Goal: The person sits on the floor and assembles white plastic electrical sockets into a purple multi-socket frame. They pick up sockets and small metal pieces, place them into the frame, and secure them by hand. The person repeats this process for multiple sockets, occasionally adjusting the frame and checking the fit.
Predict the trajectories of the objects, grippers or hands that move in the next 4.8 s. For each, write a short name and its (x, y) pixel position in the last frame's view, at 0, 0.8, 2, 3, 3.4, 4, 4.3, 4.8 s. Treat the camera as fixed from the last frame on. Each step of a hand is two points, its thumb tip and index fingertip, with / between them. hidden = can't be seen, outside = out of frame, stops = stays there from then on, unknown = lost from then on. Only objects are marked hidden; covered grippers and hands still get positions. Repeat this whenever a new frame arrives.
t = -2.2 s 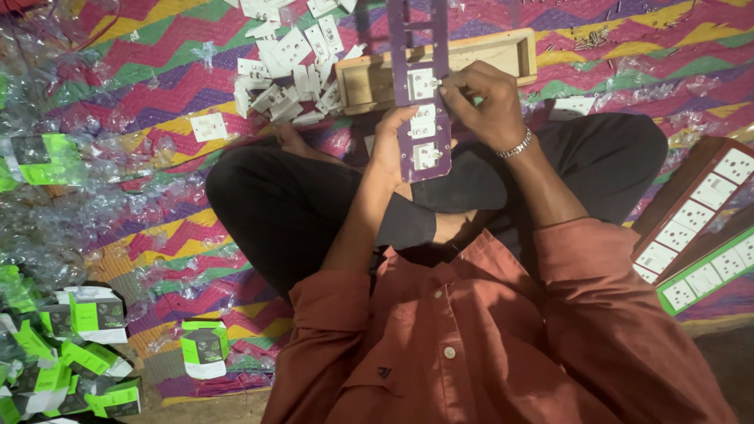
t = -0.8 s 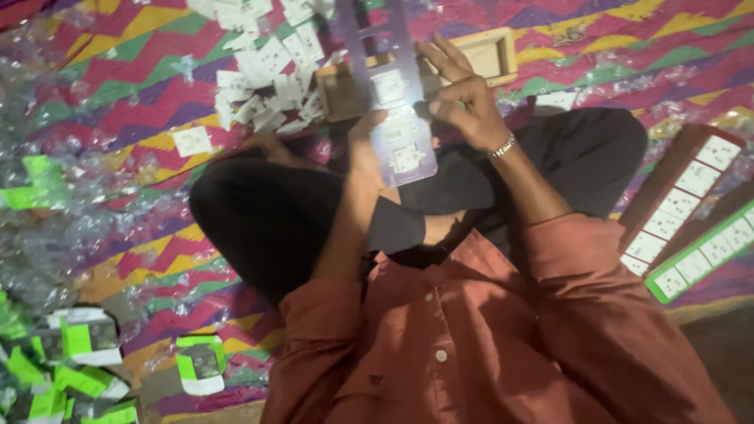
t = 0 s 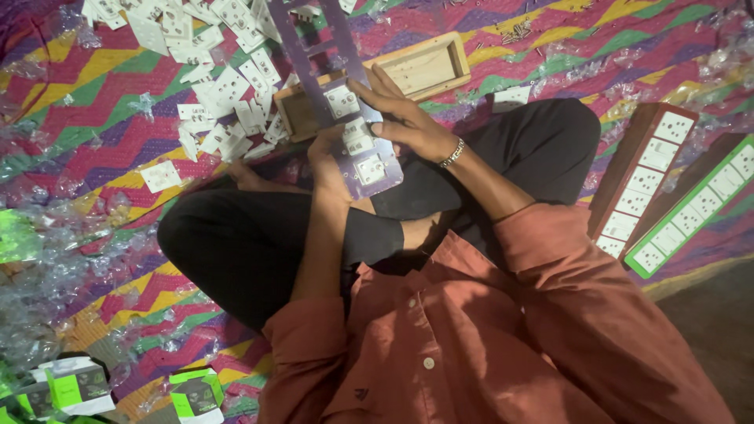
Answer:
purple multi-socket frame with white sockets: (333, 80) (359, 59) (378, 65) (312, 61) (308, 70) (326, 62) (348, 60) (356, 62)
left hand: (336, 127)/(358, 119) (360, 116)/(340, 89) (382, 135)/(369, 94) (341, 109)/(311, 83) (336, 111)/(335, 102) (340, 114)/(341, 98) (353, 119)/(353, 99) (360, 121)/(347, 86)

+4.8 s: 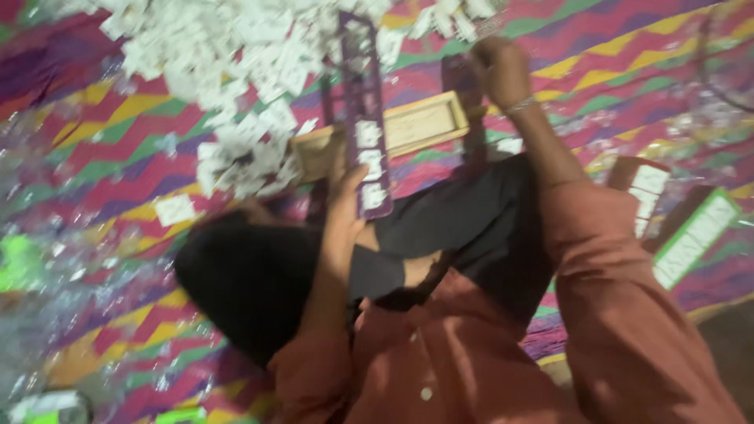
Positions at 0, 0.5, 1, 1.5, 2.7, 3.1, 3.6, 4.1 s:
purple multi-socket frame with white sockets: (365, 115) (387, 121) (388, 104) (388, 129) stops
left hand: (367, 167)/(356, 136) (384, 171)/(374, 139) (385, 178)/(376, 144) (384, 175)/(378, 146) (382, 175)/(380, 149) (381, 173)/(379, 147) (382, 172)/(379, 146) (380, 172)/(373, 142)
right hand: (464, 56)/(472, 55) (395, 145)/(393, 137) (394, 146)/(393, 138) (388, 147)/(389, 137) (386, 146)/(389, 139) (386, 147)/(390, 139) (385, 150)/(383, 140) (389, 150)/(389, 136)

